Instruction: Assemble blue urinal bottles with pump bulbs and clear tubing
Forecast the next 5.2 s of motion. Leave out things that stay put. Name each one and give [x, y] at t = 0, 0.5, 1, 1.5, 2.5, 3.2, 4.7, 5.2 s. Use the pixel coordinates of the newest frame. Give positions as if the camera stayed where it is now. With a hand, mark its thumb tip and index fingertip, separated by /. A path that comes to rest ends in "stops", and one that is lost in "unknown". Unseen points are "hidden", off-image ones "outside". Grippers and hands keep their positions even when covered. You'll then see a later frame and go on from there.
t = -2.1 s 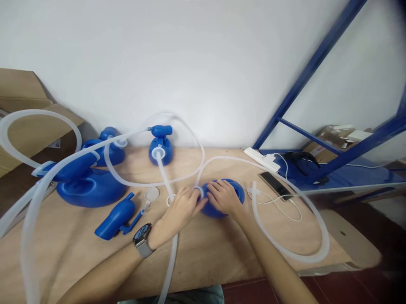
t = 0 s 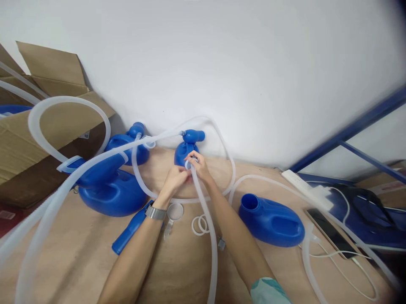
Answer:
blue urinal bottle: [185, 155] [186, 156] [186, 156] [186, 157] [188, 159] [187, 159] [190, 157] [190, 165]
clear tubing: [212, 232] [213, 236] [208, 240] [209, 237] [217, 244] [236, 252] [250, 277] [250, 277]
left hand: [193, 169]/[191, 173] [195, 173]/[189, 180] [193, 172]/[187, 180] [191, 172]/[187, 178] [199, 154]/[196, 155] [202, 164]/[206, 169] [194, 169]/[197, 170] [200, 218]/[197, 225]
right hand: [188, 157]/[189, 160] [185, 148]/[195, 158] [189, 142]/[193, 157] [188, 144]/[192, 155] [191, 147]/[191, 145] [187, 148]/[185, 147] [190, 154]/[184, 155] unknown

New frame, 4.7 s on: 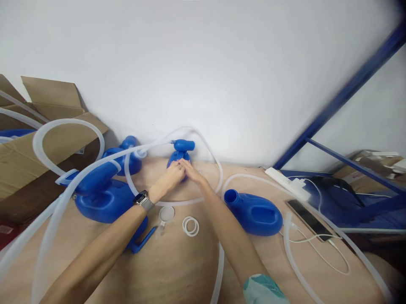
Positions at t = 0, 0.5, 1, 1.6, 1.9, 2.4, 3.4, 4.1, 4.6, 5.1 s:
blue urinal bottle: [178, 163] [179, 169] [180, 177] [179, 185] stops
blue funnel bulb with hook: [184, 145] [184, 145] [189, 156] [190, 161] [190, 162] [189, 164] [192, 166] [203, 161] [198, 193] [189, 251]
clear tubing: [221, 253] [221, 253] [221, 253] [219, 253] [220, 254] [221, 256] [223, 264] [222, 271] [229, 260] [229, 260]
white round lid with strap: hidden hidden hidden hidden hidden hidden hidden [224, 163] [213, 188] [204, 241]
left hand: [182, 173]/[185, 174] [189, 216]/[186, 222] [191, 218]/[179, 225] [177, 149]/[174, 161] [177, 149]/[176, 157] [171, 151]/[170, 160] [185, 169]/[176, 163] [182, 167]/[172, 169] [199, 212]/[201, 178] [195, 269]/[193, 246]

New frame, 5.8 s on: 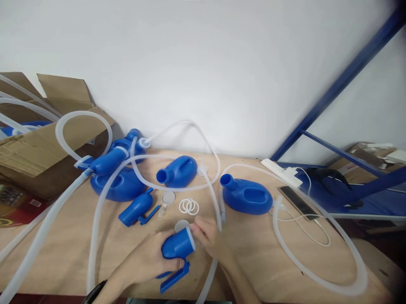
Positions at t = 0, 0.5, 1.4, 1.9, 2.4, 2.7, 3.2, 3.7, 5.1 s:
blue urinal bottle: [248, 196] [248, 196] [248, 196] [249, 183] [265, 171] stops
blue urinal bottle: [179, 172] [179, 172] [179, 172] [179, 172] [179, 172] [179, 172] [181, 172] [248, 205] [260, 194]
blue funnel bulb with hook: [136, 209] [136, 209] [136, 209] [136, 209] [136, 209] [136, 209] [136, 209] [136, 209] [177, 198]
blue funnel bulb with hook: [178, 245] [170, 235] [159, 221] [224, 200] [251, 187] [250, 181] [248, 175] stops
white plastic ring: [191, 238] [197, 247] [200, 224] stops
right hand: [190, 224]/[195, 238] [204, 245]/[213, 263] [215, 218]/[209, 208] [246, 182]/[254, 170] [249, 205]/[248, 191] [250, 194]/[249, 183] [239, 195]/[239, 183] [256, 221]/[278, 195] [269, 204]/[286, 193]

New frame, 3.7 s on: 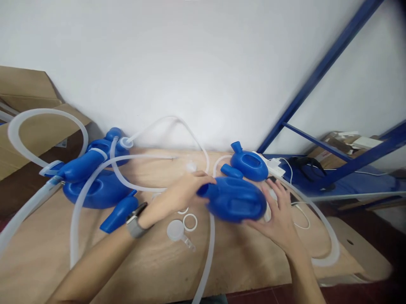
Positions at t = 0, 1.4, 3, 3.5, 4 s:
blue urinal bottle: [235, 199] [247, 187] stops
large blue urinal bottle: [96, 189] [96, 189] [104, 182] hidden hidden
blue funnel bulb with hook: [119, 215] [162, 199] [240, 210] stops
left hand: [208, 195]/[215, 182] [163, 204]/[161, 191] [97, 166]/[78, 155] unknown
right hand: [243, 214]/[262, 187] [256, 196]/[271, 183] [205, 228]/[196, 223] [183, 247]/[175, 227] [184, 209]/[188, 182]

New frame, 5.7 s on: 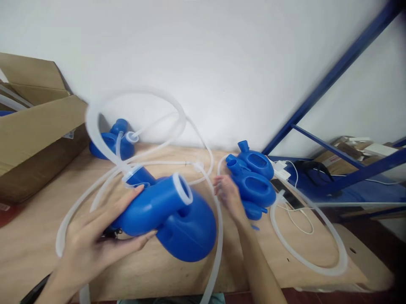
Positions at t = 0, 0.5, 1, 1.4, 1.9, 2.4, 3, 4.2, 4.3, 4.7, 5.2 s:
large blue urinal bottle: [186, 226] [165, 249] [150, 274] [161, 266] [177, 255] [177, 254] [182, 255] [198, 257] [195, 251] [196, 241] [197, 246]
large blue funnel bulb: [152, 205] [154, 203] [148, 236] [162, 221] [202, 211] [196, 214] [203, 214] [208, 211] [204, 207] [221, 203] [215, 208]
thick clear tubing: [136, 90] [163, 108] [173, 139] [179, 136] [200, 139] [211, 138] [213, 137] [212, 140] [211, 138] [216, 134] [210, 132]
white plastic ring: [183, 188] [182, 196] [198, 208] [193, 194] [193, 194] [193, 194] [193, 194] hidden hidden hidden hidden
left hand: [146, 227]/[140, 187] [149, 222]/[151, 181] [131, 250]/[144, 207] [144, 238]/[147, 203] [158, 214]/[152, 218] [163, 205]/[162, 233] [167, 211]/[176, 194] [191, 223]/[165, 219] [189, 220]/[165, 216] [119, 216]/[109, 221] [128, 230]/[138, 229]
right hand: [221, 176]/[215, 178] [181, 213]/[179, 214] [199, 213]/[204, 223] [194, 209]/[189, 210] [215, 212]/[213, 199] [206, 220]/[209, 203] [214, 219]/[215, 203] [219, 201]/[217, 196] [217, 201]/[215, 196] [236, 197]/[233, 190] [228, 202]/[226, 194]

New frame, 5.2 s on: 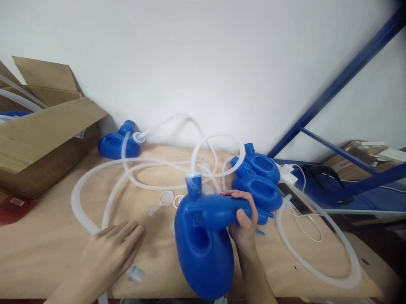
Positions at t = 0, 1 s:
thick clear tubing: [219, 135] [209, 136]
left hand: [136, 230]/[145, 229] [191, 193]/[193, 197]
right hand: [236, 206]/[233, 198] [228, 211]/[224, 202]

